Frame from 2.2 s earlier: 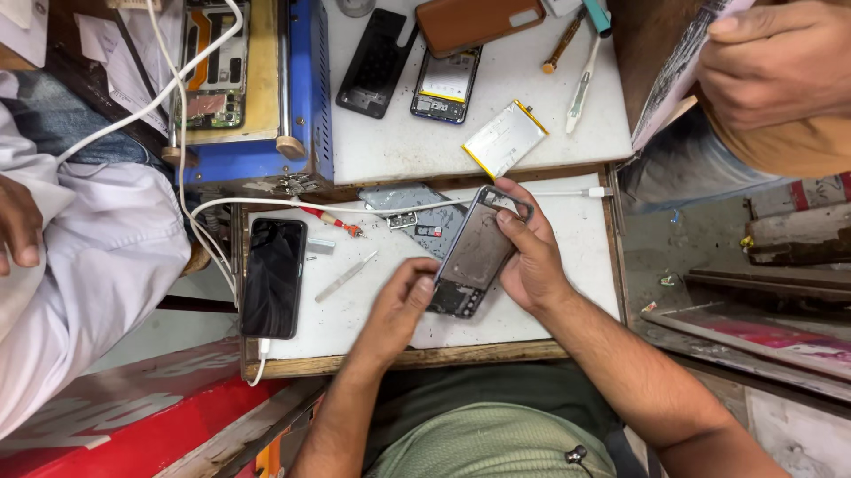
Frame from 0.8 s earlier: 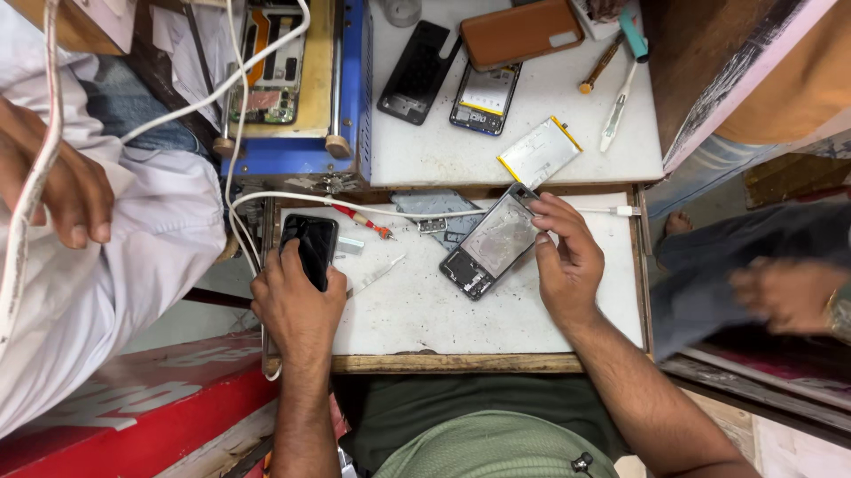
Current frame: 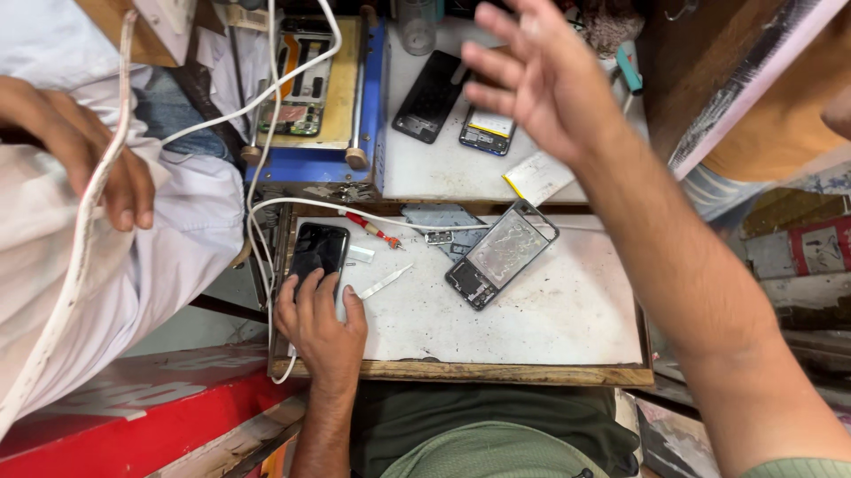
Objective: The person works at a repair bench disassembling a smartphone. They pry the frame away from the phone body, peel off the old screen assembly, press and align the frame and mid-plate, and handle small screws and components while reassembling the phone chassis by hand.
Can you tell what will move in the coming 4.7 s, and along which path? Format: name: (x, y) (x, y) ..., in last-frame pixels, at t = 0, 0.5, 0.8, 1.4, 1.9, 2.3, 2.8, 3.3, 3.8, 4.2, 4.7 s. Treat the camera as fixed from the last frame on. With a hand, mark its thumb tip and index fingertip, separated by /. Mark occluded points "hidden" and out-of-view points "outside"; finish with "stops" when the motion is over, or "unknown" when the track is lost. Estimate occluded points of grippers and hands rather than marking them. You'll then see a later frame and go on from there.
grey open phone frame: (503, 254) (503, 254) (503, 254) (503, 254) (503, 254) (503, 254) (503, 254) (503, 254) (503, 254) (501, 253) (516, 194)
smartphone with yellow wallpaper: hidden hidden hidden (737, 262) (722, 257) (703, 238) (716, 224) (730, 215) hidden hidden hidden
left hand: (347, 289)/(332, 277) (349, 286)/(341, 277) (351, 287)/(344, 278) (360, 294)/(354, 284) (355, 290)/(350, 281) (352, 292)/(349, 282) (349, 291)/(347, 283) (347, 292)/(345, 285) (354, 257)/(346, 239) (331, 135)/(305, 106) (322, 168)/(305, 121)

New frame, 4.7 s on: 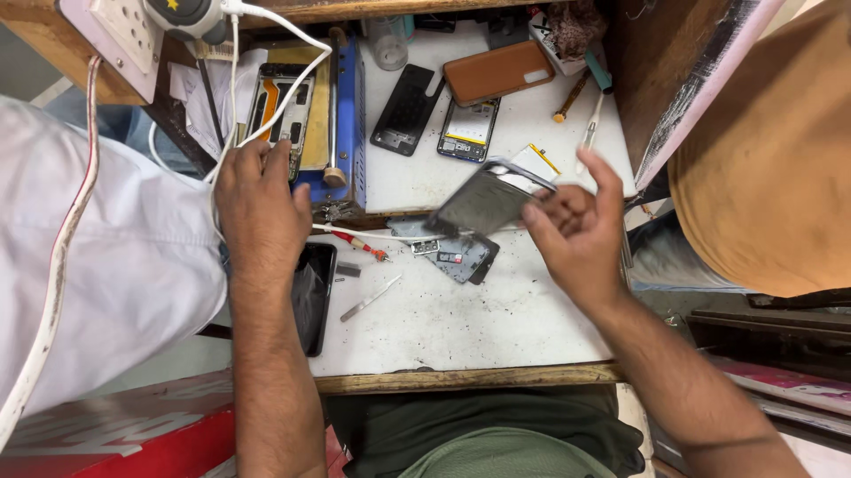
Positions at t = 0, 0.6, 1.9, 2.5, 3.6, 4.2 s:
grey open phone frame: (492, 202) (316, 89) (286, 114) stops
phone chassis with black and silver mid-plate: (279, 117) (269, 98) (506, 310) (491, 317) (480, 324) (480, 324)
left hand: (304, 188)/(284, 143) (259, 159)/(246, 118) (454, 344)/(452, 327) (337, 261)/(328, 248) (348, 227)/(340, 228) (342, 218)/(342, 213)
right hand: (530, 212)/(553, 178) (348, 113)/(339, 114) (523, 257)/(510, 251) (462, 304)/(456, 284) (563, 292)/(562, 273) (560, 294)/(555, 275)

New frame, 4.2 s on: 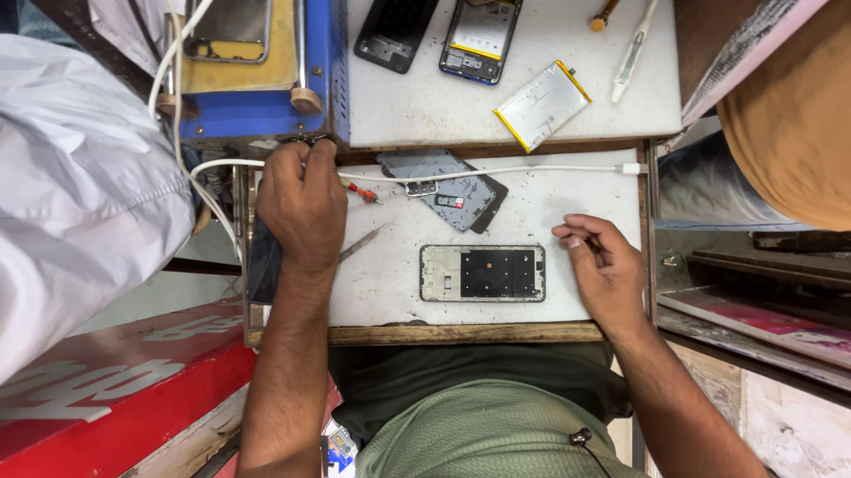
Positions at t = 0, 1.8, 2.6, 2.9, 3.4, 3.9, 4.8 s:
phone chassis with black and silver mid-plate: (483, 274) (483, 274) (483, 274) (486, 273) (460, 280) (452, 283) (445, 284)
right hand: (571, 240)/(568, 218) (577, 437)/(571, 430) (552, 289)/(555, 261) (526, 311)/(525, 245) (508, 292)/(501, 233) (503, 288)/(499, 233) (519, 268)/(514, 229)

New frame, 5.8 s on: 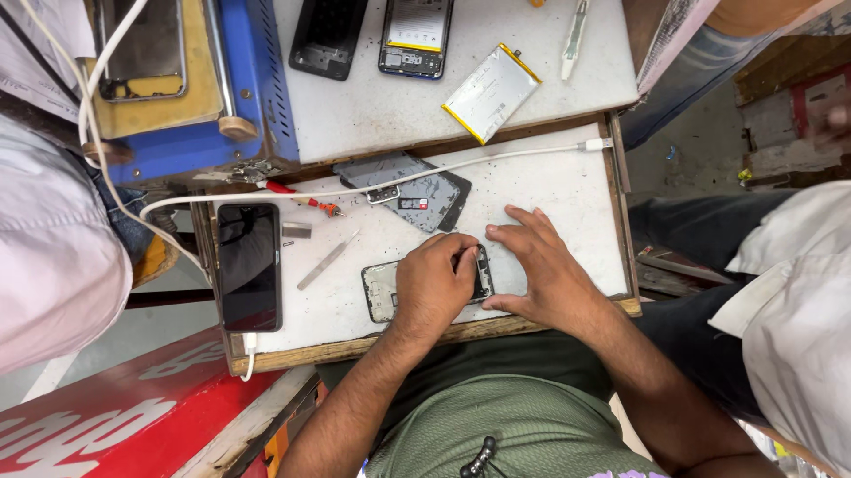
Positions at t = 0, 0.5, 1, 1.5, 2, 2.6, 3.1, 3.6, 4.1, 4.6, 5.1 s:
left hand: (473, 251)/(473, 245) (477, 250)/(476, 246) (481, 262)/(482, 257) (465, 254)/(472, 246) (463, 254)/(468, 250) (461, 256)/(468, 251) (464, 253)/(470, 247) (472, 253)/(476, 246) (474, 253)/(478, 247) (472, 251)/(477, 246) (351, 260)/(357, 245)
right hand: (488, 312)/(490, 230) (488, 309)/(491, 227) (488, 309)/(486, 226) (492, 259)/(482, 235) (490, 251)/(493, 243) (495, 255)/(490, 243) (493, 250)/(489, 239) (497, 247)/(493, 235) (504, 247)/(496, 236) (498, 256)/(494, 236) (496, 305)/(488, 258)

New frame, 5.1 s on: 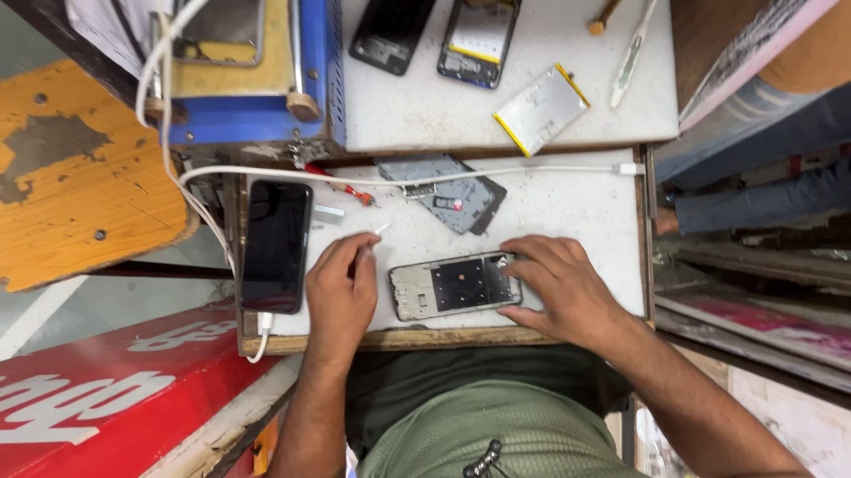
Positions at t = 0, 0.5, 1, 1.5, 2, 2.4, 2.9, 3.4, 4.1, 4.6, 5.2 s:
phone chassis with black and silver mid-plate: (455, 285) (475, 259) (471, 248) (468, 252) (470, 251) (471, 252) (468, 254) (468, 251) (468, 254) (466, 251) (488, 237)
small metal scraper blade: hidden (419, 245) (401, 215) hidden hidden hidden hidden (397, 232) hidden hidden (378, 224)
left hand: (369, 255)/(377, 240) (429, 264)/(428, 244) (428, 232)/(410, 215) (416, 217)/(411, 200) (421, 216)/(413, 201) (420, 217)/(413, 203) (417, 219)/(413, 205) (421, 215)/(421, 203) (418, 218)/(412, 200) (420, 204)/(414, 201) (404, 215)/(390, 204)
right hand: (506, 316)/(505, 268) (512, 244)/(517, 190) (456, 249)/(433, 188) (459, 253)/(425, 195) (462, 248)/(429, 194) (460, 245)/(427, 194) (457, 257)/(424, 199) (460, 258)/(424, 195) (461, 264)/(423, 196) (467, 254)/(432, 178) (492, 239)/(462, 151)

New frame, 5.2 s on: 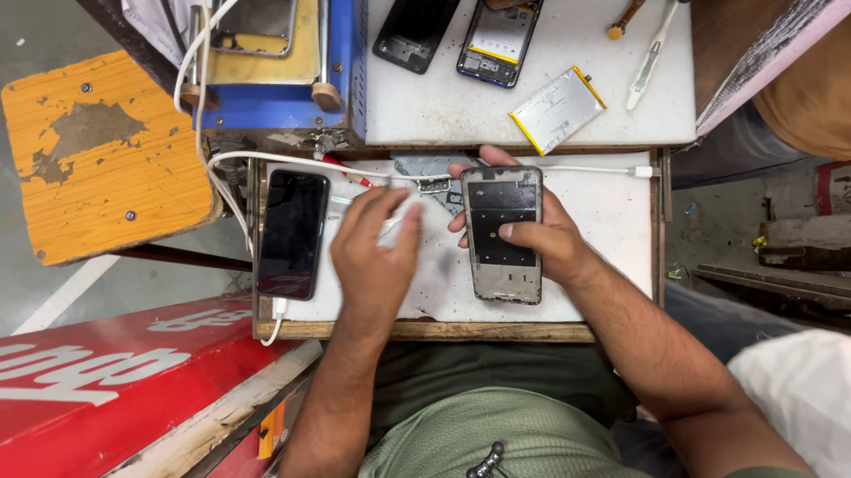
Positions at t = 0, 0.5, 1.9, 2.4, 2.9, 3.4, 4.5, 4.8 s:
phone chassis with black and silver mid-plate: (504, 235) (485, 243) (492, 242) (487, 243) (487, 242) (486, 243) (476, 240) (481, 233)
small metal scraper blade: (398, 216) hidden hidden hidden hidden hidden hidden (447, 261)
left hand: (423, 209)/(410, 199) (443, 198)/(436, 196) (458, 184)/(460, 189) (450, 177)/(456, 181) (453, 187)/(453, 185) (449, 195)/(451, 188) (440, 198)/(436, 195) (448, 234)/(443, 235)
right hand: (508, 236)/(483, 150) (490, 247)/(458, 178) (498, 245)/(483, 172) (491, 247)/(476, 176) (492, 246)/(476, 172) (491, 245)/(473, 176) (481, 247)/(451, 189) (478, 239)/(461, 173)

